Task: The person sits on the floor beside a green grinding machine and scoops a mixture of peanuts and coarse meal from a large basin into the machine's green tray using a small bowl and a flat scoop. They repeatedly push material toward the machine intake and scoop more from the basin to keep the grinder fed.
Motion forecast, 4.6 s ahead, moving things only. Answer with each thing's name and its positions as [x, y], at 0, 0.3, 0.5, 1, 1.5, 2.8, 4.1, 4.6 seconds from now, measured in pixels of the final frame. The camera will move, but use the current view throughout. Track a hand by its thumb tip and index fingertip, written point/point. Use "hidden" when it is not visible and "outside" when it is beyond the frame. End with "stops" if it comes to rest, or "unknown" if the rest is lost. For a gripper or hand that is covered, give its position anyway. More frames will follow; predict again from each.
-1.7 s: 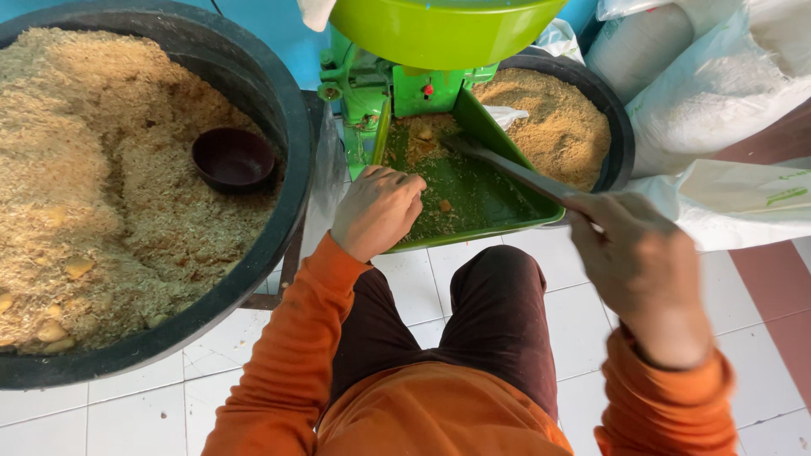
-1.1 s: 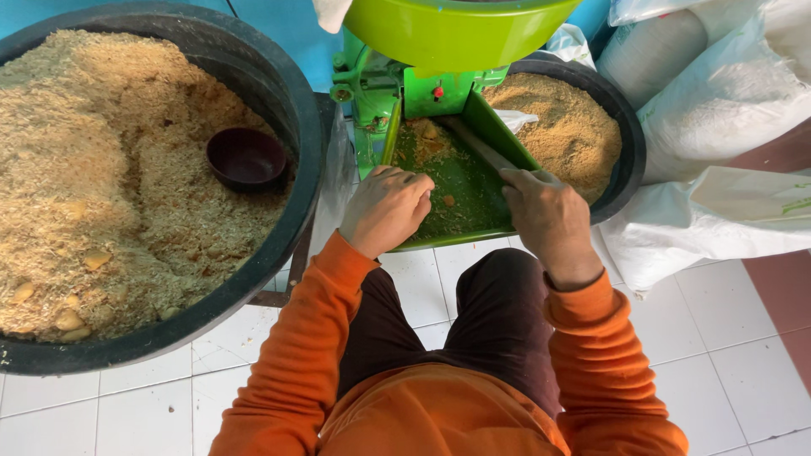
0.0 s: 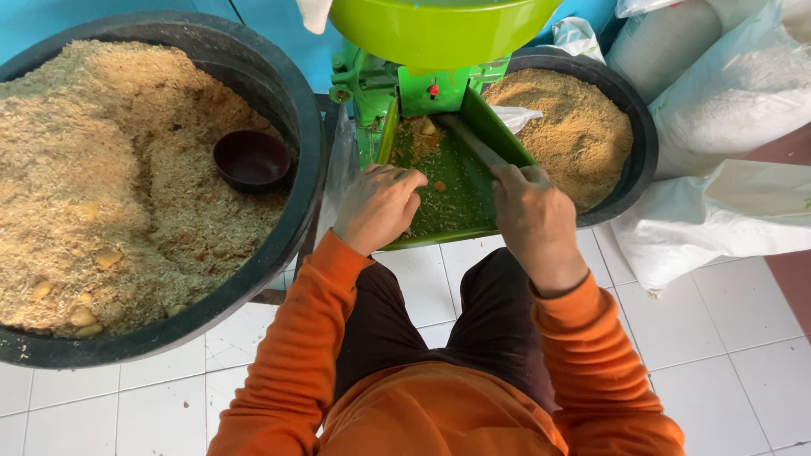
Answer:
wooden spatula: [487, 156] [499, 151] [526, 172] [456, 167] [464, 149] [437, 180] [501, 168] [481, 161]
left hand: [413, 193]/[418, 186] [394, 174]/[407, 146] [386, 169]/[401, 137] [399, 175]/[410, 146] [397, 176]/[409, 146] [400, 174]/[396, 124] [417, 189]/[422, 161] [411, 191]/[417, 164]
right hand: [497, 182]/[498, 170] [525, 181]/[526, 170] [593, 206]/[597, 190] [479, 204]/[483, 193] [477, 179]/[476, 166] [460, 220]/[471, 213] [545, 216]/[550, 208] [510, 204]/[515, 197]

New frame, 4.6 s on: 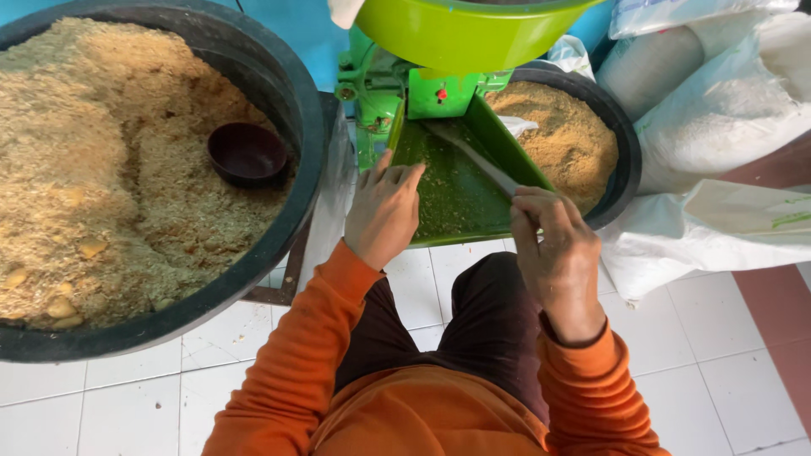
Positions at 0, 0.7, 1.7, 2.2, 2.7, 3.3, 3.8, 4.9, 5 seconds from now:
wooden spatula: [487, 166] [493, 166] [521, 186] [469, 179] [470, 187] hidden hidden [530, 172] [526, 163]
left hand: [411, 192]/[418, 166] [411, 194]/[419, 168] [307, 259]/[311, 244] [312, 372]/[318, 372] [308, 412]/[311, 415] [339, 322]/[339, 325] unknown
right hand: [513, 210]/[518, 203] [510, 196]/[513, 191] [616, 229]/[624, 233] [552, 229]/[559, 218] [589, 227]/[569, 221] [519, 275]/[522, 286] [536, 221]/[538, 230] [598, 243]/[606, 219] [597, 247]/[607, 225]

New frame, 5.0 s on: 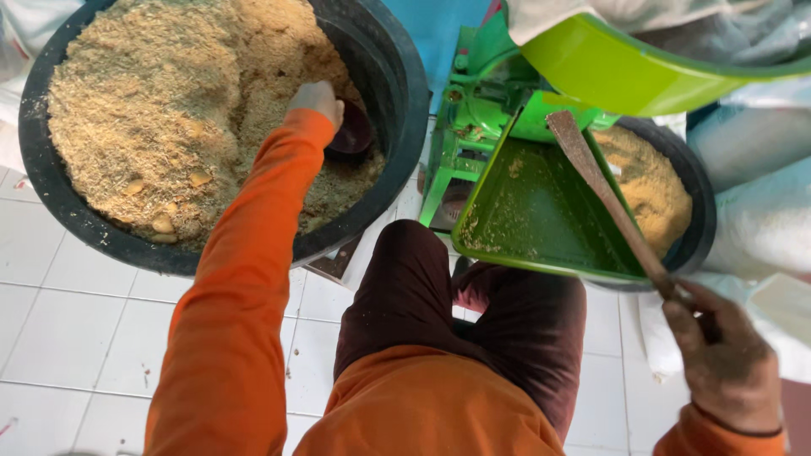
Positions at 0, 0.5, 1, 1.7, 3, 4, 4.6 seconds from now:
wooden spatula: [613, 206] [571, 201] [595, 213] [627, 215] [619, 247] [658, 246] [731, 272]
small black and maroon bowl: [346, 129] [355, 124] [352, 104] [358, 149] [377, 107] [557, 134] [580, 149]
left hand: [350, 93]/[343, 87] [370, 109]/[347, 110] [350, 95]/[310, 51] [367, 160]/[354, 136] [350, 82]/[393, 69] [560, 159]/[544, 91] [560, 184]/[589, 113]
right hand: [666, 309]/[683, 290] [604, 293]/[626, 275] [618, 305]/[636, 286] [633, 327]/[646, 312] [711, 333]/[726, 344] [717, 287]/[771, 296] outside

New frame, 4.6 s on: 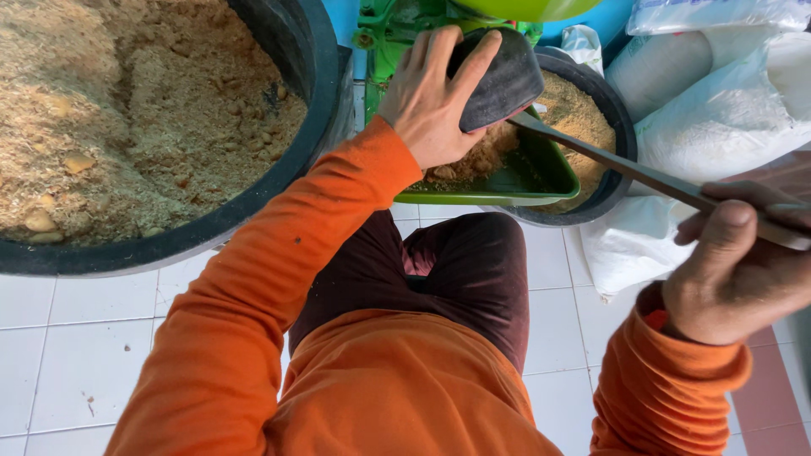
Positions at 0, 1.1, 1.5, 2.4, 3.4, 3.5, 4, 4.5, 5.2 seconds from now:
small black and maroon bowl: [494, 79] [243, 26] [232, 32] [220, 56] [213, 16] [219, 31] [259, 102] [275, 145] [262, 147]
left hand: [481, 119]/[492, 33] [184, 29]/[195, 19] [115, 53]/[53, 27] [103, 60]/[43, 32] [167, 94]/[134, 77] [174, 100]/[141, 83] [219, 123]/[172, 84] [265, 183]/[219, 110] [292, 171]/[287, 124]
right hand: [725, 213]/[756, 211] [274, 27]/outside [244, 31]/outside [249, 83]/[199, 34] [240, 47]/[180, 7] [242, 51]/[183, 15] [280, 119]/[246, 79] [252, 131]/[251, 132] [155, 84]/[140, 76]

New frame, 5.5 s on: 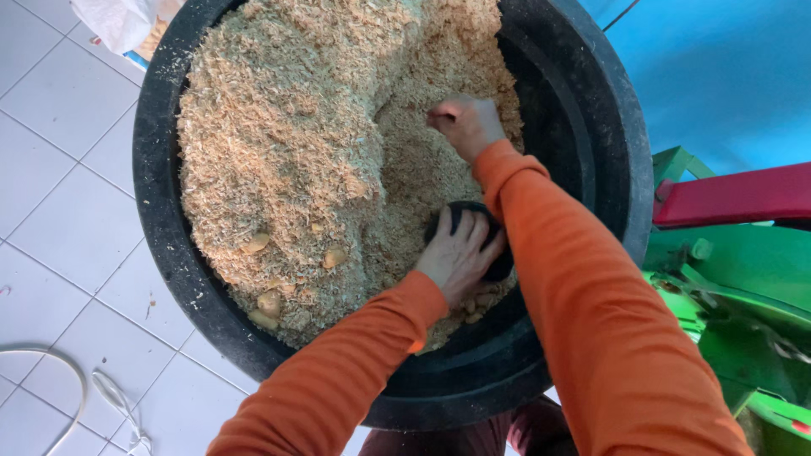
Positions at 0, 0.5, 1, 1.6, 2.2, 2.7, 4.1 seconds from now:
small black and maroon bowl: [469, 239] [479, 182] [410, 136] [407, 125] [306, 92] [239, 73] [288, 87]
left hand: [482, 274]/[501, 223] [483, 244]/[483, 155] [440, 197]/[358, 125] [444, 186]/[346, 116] [380, 152]/[232, 122] [302, 117]/[164, 123] [377, 152]/[218, 130]
right hand: [425, 113]/[427, 110] [669, 27]/[670, 21] [457, 101]/[482, 65] [440, 143]/[445, 155] [423, 92]/[426, 106] [415, 126]/[424, 127] [431, 183]/[448, 182]

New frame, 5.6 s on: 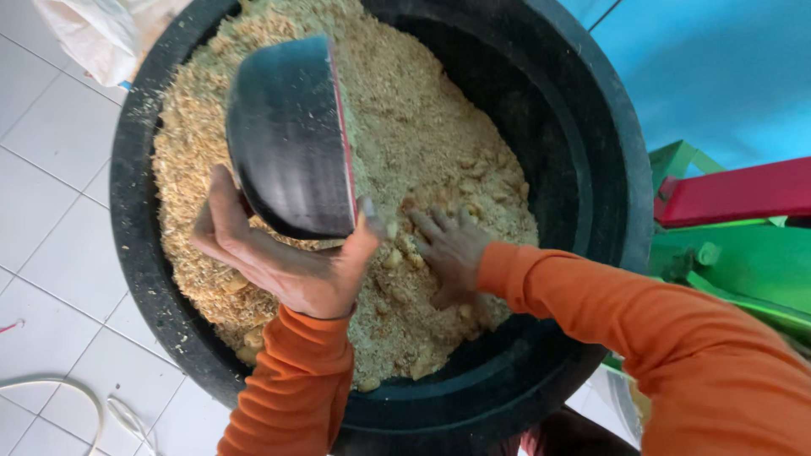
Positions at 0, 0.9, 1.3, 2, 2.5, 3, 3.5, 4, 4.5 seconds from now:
small black and maroon bowl: [293, 137] [319, 142] [352, 150] [460, 201] [474, 132] [502, 184] [481, 152] [505, 178] [506, 182]
left hand: [379, 206]/[225, 182] [400, 198]/[251, 166] [423, 205]/[288, 163] [441, 211]/[394, 144] [429, 330]/[446, 256] [439, 305]/[437, 212] [426, 316]/[446, 233] [438, 312]/[451, 221] [433, 240]/[432, 181]
right hand: [443, 304]/[421, 240] [466, 251]/[511, 210] [449, 247]/[475, 228] [489, 179]/[468, 133] [491, 148]/[466, 96] [504, 210]/[534, 159] [497, 174]/[461, 119] [506, 209]/[516, 168] [514, 184]/[546, 124]

